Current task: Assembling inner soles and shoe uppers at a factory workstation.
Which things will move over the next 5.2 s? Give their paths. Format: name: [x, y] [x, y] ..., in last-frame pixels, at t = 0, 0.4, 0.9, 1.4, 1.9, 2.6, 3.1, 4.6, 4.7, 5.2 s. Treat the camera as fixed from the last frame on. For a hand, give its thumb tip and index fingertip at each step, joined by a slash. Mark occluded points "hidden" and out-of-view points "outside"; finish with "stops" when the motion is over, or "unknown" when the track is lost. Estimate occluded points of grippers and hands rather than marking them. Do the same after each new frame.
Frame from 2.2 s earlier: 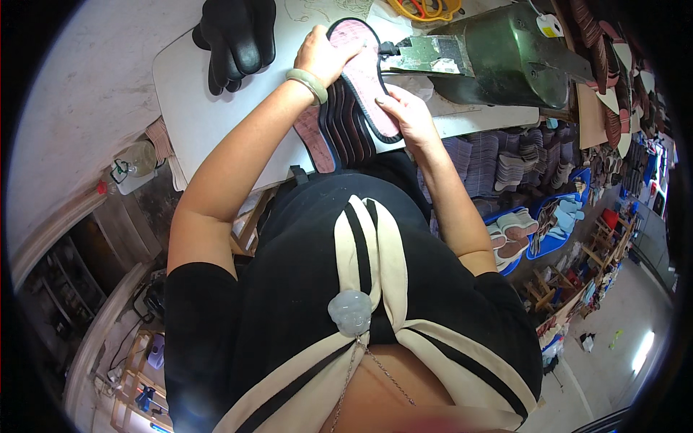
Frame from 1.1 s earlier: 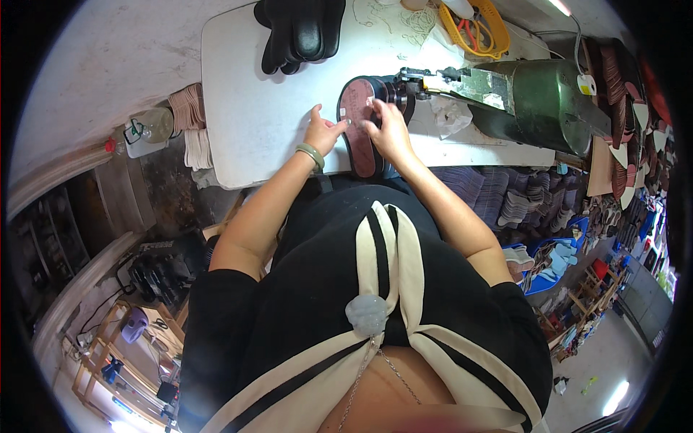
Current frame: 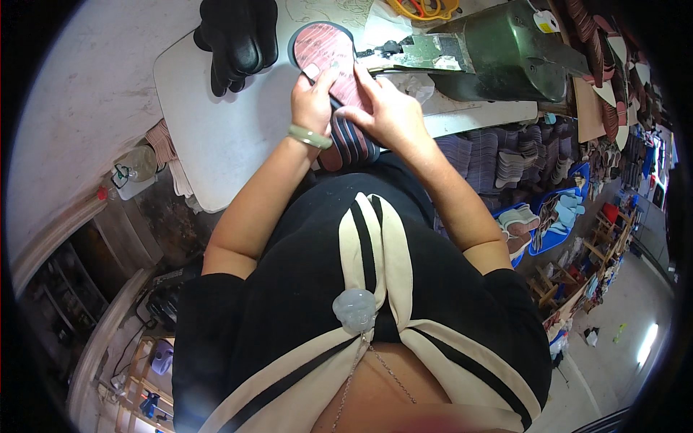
pink insole with black edging: [337, 76] [366, 61] [358, 49] [315, 57] [335, 110] [368, 83] [358, 61] [350, 97] [356, 93] [369, 73]
left hand: [333, 68]/[333, 58] [352, 39]/[350, 46] [374, 55]/[376, 44] [359, 53]/[368, 45] [364, 57]/[364, 42] [358, 29]/[337, 21] [333, 13]/[313, 11] [361, 64]/[345, 46] [362, 60]/[341, 44] [358, 42]/[327, 37]
right hand: [341, 113]/[359, 65] [414, 92]/[400, 88] [366, 71]/[354, 79] [375, 69]/[366, 86] [378, 83]/[367, 98] [395, 83]/[389, 83] [364, 101]/[348, 104] [358, 103]/[356, 104] [352, 119]/[349, 105] [390, 101]/[381, 88]

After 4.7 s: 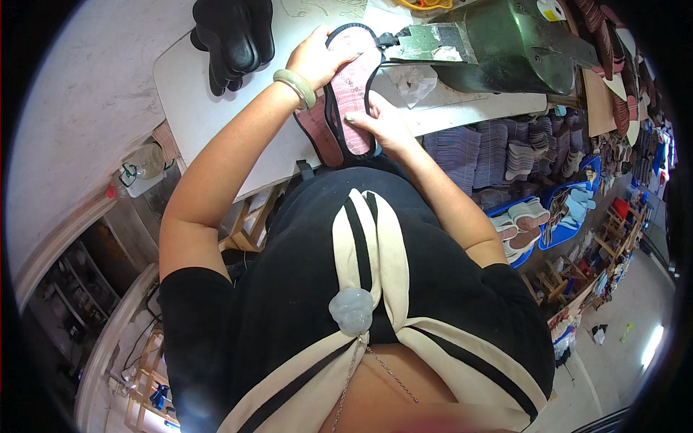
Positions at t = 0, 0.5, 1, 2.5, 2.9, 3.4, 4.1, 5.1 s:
pink insole with black edging: [351, 89] [365, 67] [333, 75] [316, 113] [330, 115] [329, 114] [309, 127] [319, 126]
left hand: [359, 53]/[337, 38] [354, 35]/[323, 31] [344, 33]/[342, 23] [344, 137]/[355, 124] [361, 128]/[371, 103] [363, 132]/[368, 104] [338, 138]/[345, 113] [347, 139]/[357, 120]
right hand: [349, 115]/[347, 99] [388, 94]/[379, 82] [356, 91]/[350, 90] [385, 125]/[382, 114] [376, 125]/[383, 121] [379, 120]/[386, 116] [373, 116]/[374, 116] [380, 140]/[377, 130]

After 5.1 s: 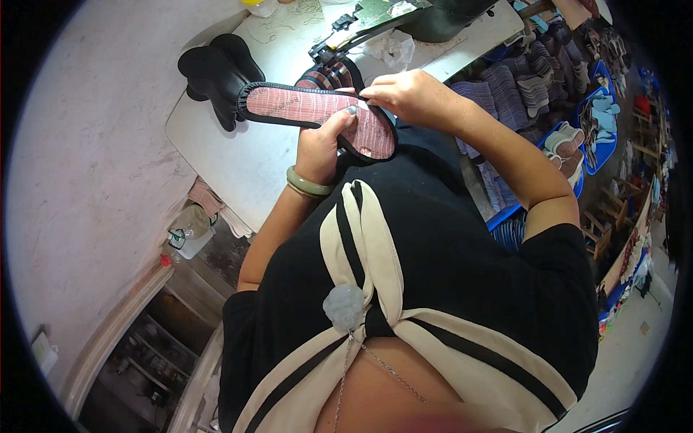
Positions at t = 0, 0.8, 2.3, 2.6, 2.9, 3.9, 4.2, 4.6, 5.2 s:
pink insole with black edging: [321, 113] [323, 114] [303, 43] [311, 52] [270, 52] [197, 72] stops
pink insole with black edging: hidden hidden [326, 117] [326, 117] [326, 117] [321, 108] [308, 105] [310, 90] [337, 47]
left hand: [347, 111]/[350, 94] [343, 111]/[348, 96] [304, 36]/[306, 44] [263, 70]/[226, 70] [270, 78]/[233, 55] [317, 121]/[310, 118] [294, 117]/[295, 115] [317, 94]/[317, 85] [312, 39]/[314, 39]
right hand: [379, 103]/[371, 95] [371, 103]/[364, 96] [336, 61]/[334, 70] [345, 75]/[344, 76] [359, 64]/[346, 60] [338, 129]/[336, 114] [328, 101]/[326, 86] [328, 97]/[325, 72] [383, 41]/[372, 41]

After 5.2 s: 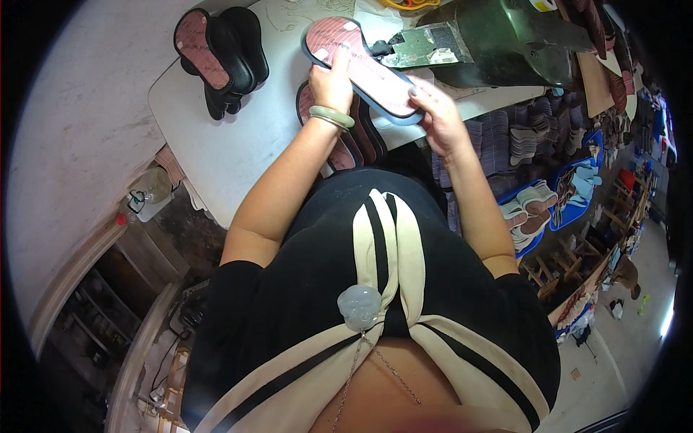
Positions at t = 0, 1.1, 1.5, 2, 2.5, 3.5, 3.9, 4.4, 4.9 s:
pink insole with black edging: [363, 71] [307, 88] [333, 126] [369, 98] [353, 69] [338, 71] [348, 107] [360, 85] [298, 77]
left hand: [339, 49]/[340, 48] [354, 59]/[359, 44] [356, 62]/[349, 42] [354, 42]/[328, 34] [324, 15]/[307, 12] [341, 63]/[330, 46] [351, 71]/[334, 55] [348, 48]/[316, 38] [327, 80]/[281, 62]
right hand: [414, 86]/[400, 77] [370, 69]/[365, 86] [372, 73]/[364, 87] [375, 146]/[360, 145] [364, 107]/[352, 116] [366, 68]/[358, 89] [376, 77]/[367, 89] [375, 110]/[363, 102] [323, 135]/[323, 108]

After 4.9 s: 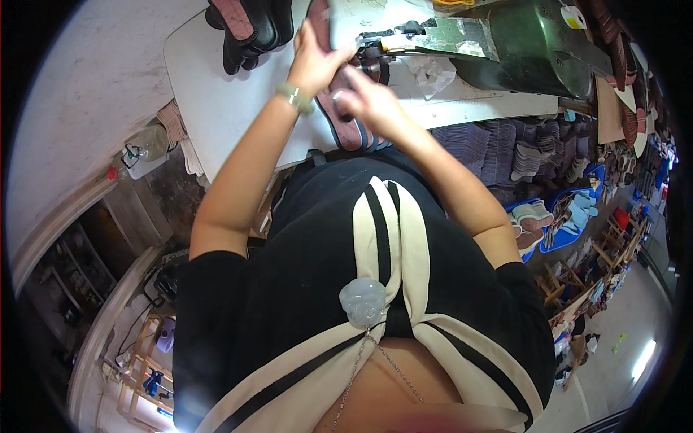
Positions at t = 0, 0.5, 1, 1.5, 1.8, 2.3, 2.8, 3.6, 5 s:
pink insole with black edging: [323, 41] [275, 101] stops
pink insole with black edging: [340, 117] [338, 100] [331, 94] [357, 62] [391, 49] [371, 27] [336, 16] [356, 90] [362, 37]
left hand: [351, 49]/[308, 26] [332, 108]/[308, 96] [320, 100]/[322, 94] [358, 54]/[366, 46] [372, 28]/[370, 27] [384, 32]/outside [374, 30]/[376, 22] [380, 33]/[369, 16] [378, 41]/[390, 23]
right hand: [337, 102]/[342, 76] [355, 113]/[357, 99] [343, 100]/[338, 88] [365, 100]/[387, 56] [412, 69]/[418, 46] [392, 62]/[385, 79] [388, 33]/[376, 46] [387, 55]/[385, 62] [389, 58]/[376, 68]

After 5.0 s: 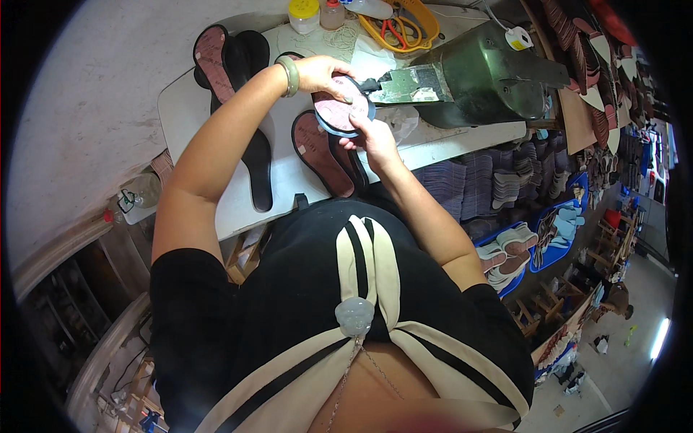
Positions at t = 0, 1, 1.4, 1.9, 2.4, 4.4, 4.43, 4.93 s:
pink insole with black edging: [330, 97] [340, 135] [350, 119] [311, 121] [280, 154] stops
pink insole with black edging: [319, 154] [319, 154] [319, 154] [319, 154] [322, 154] [331, 73] [330, 72] [304, 114]
left hand: [343, 101]/[354, 81] [346, 104]/[332, 89] [343, 87]/[319, 77] [298, 96]/[280, 81] [314, 153]/[299, 151] [352, 96]/[355, 83] stops
right hand: [353, 116]/[343, 126] [351, 130]/[345, 131] [358, 141]/[347, 130] [322, 152]/[325, 129] [334, 157]/[338, 139] [348, 111]/[339, 118] [347, 109]/[337, 118] [360, 105]/[353, 122]

